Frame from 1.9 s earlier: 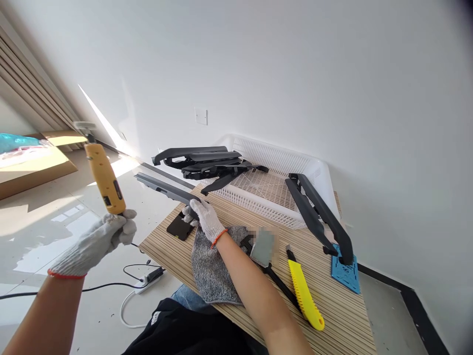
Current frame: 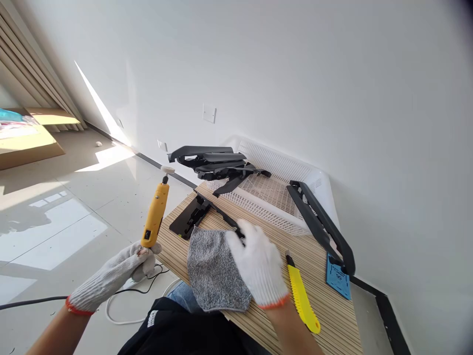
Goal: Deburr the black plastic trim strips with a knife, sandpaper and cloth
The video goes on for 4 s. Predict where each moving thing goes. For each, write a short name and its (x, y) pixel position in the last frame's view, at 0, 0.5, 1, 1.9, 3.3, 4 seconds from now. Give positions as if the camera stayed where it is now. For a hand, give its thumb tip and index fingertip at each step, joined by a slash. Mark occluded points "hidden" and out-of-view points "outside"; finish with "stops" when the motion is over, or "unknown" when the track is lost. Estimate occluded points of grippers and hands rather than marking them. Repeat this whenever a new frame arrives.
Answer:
yellow rotary tool: (155, 213) (149, 209) (152, 211) (118, 209) (145, 204) (159, 206)
black plastic trim strip: (225, 218) (237, 230) (237, 230) (234, 227) (188, 194) (185, 182)
left hand: (150, 249)/(155, 260) (146, 251)/(147, 264) (148, 251)/(145, 267) (136, 217)/(131, 215) (153, 211)/(144, 213) (165, 213)/(153, 203)
right hand: (227, 232)/(235, 225) (129, 184)/(134, 192) (129, 186)/(141, 200) (258, 244)/(259, 237) (196, 216)/(202, 201) (190, 200)/(192, 196)

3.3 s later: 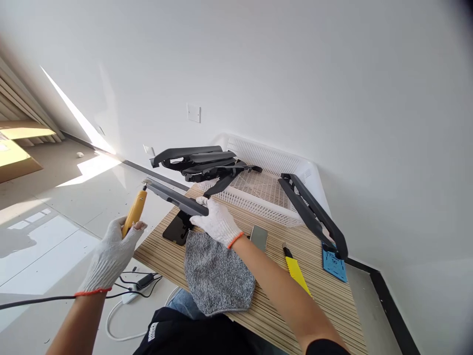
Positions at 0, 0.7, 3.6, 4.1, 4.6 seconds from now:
yellow rotary tool: (135, 214) (151, 215) (90, 185) (92, 190) (200, 194)
black plastic trim strip: (179, 199) (175, 187) (187, 220) (202, 223) (279, 260)
left hand: (144, 220)/(135, 223) (157, 221)/(144, 212) (106, 204)/(98, 201) (122, 205)/(112, 193) (192, 196)/(203, 186)
right hand: (190, 221)/(195, 204) (182, 204)/(184, 201) (208, 245)/(205, 223) (228, 254)/(226, 230) (316, 294)/(309, 274)

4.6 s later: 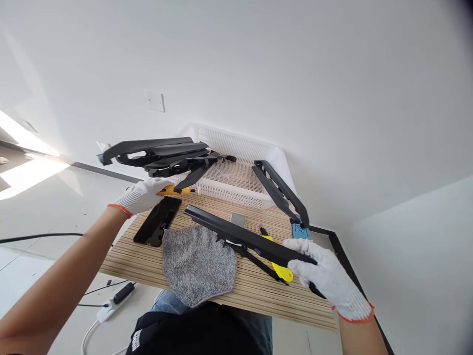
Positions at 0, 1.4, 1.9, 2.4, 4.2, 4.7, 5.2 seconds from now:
yellow rotary tool: (170, 191) (204, 196) stops
black plastic trim strip: (255, 242) (290, 273) (255, 262) (253, 264) (239, 263) (242, 262) (238, 266)
gray cloth: (198, 263) hidden hidden (212, 229) (178, 262) (185, 258) (193, 253)
right hand: (287, 264)/(281, 248) (323, 298)/(321, 289) (300, 290)/(295, 278) (292, 289)/(288, 278) (279, 286)/(274, 277) (282, 286)/(278, 277) (276, 285)/(270, 273)

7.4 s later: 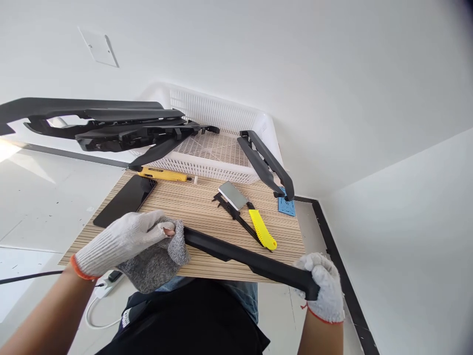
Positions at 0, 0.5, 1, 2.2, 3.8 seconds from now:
black plastic trim strip: (244, 256) (234, 245) (243, 249) (236, 260) (228, 240)
gray cloth: (155, 261) (152, 275) (148, 290) (176, 276) hidden
yellow utility knife: (261, 228) (261, 228) (261, 228) (258, 222) (261, 202)
right hand: (313, 267)/(306, 271) (324, 240)/(318, 242) (313, 233)/(305, 236) (259, 239)/(262, 221) unknown

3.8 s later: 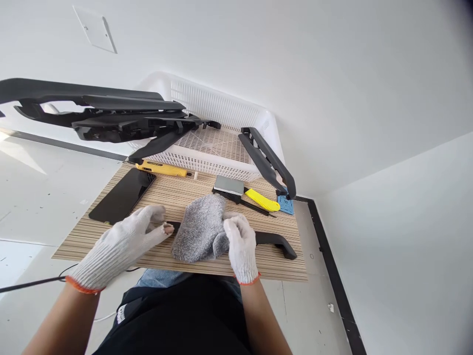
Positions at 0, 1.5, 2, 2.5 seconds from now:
black plastic trim strip: (228, 237) (247, 234) (227, 227) (240, 227)
gray cloth: hidden (215, 210) (193, 202) (204, 207)
left hand: (169, 224)/(165, 224) (175, 209)/(176, 195) (168, 201)/(168, 201) (175, 213)/(178, 197)

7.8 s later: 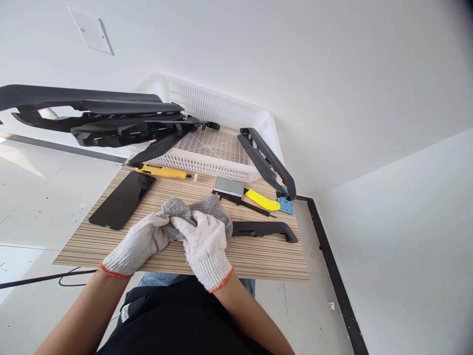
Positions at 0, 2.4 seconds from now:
gray cloth: (198, 212) (206, 229)
right hand: (182, 235)/(172, 218) (218, 223)/(217, 215)

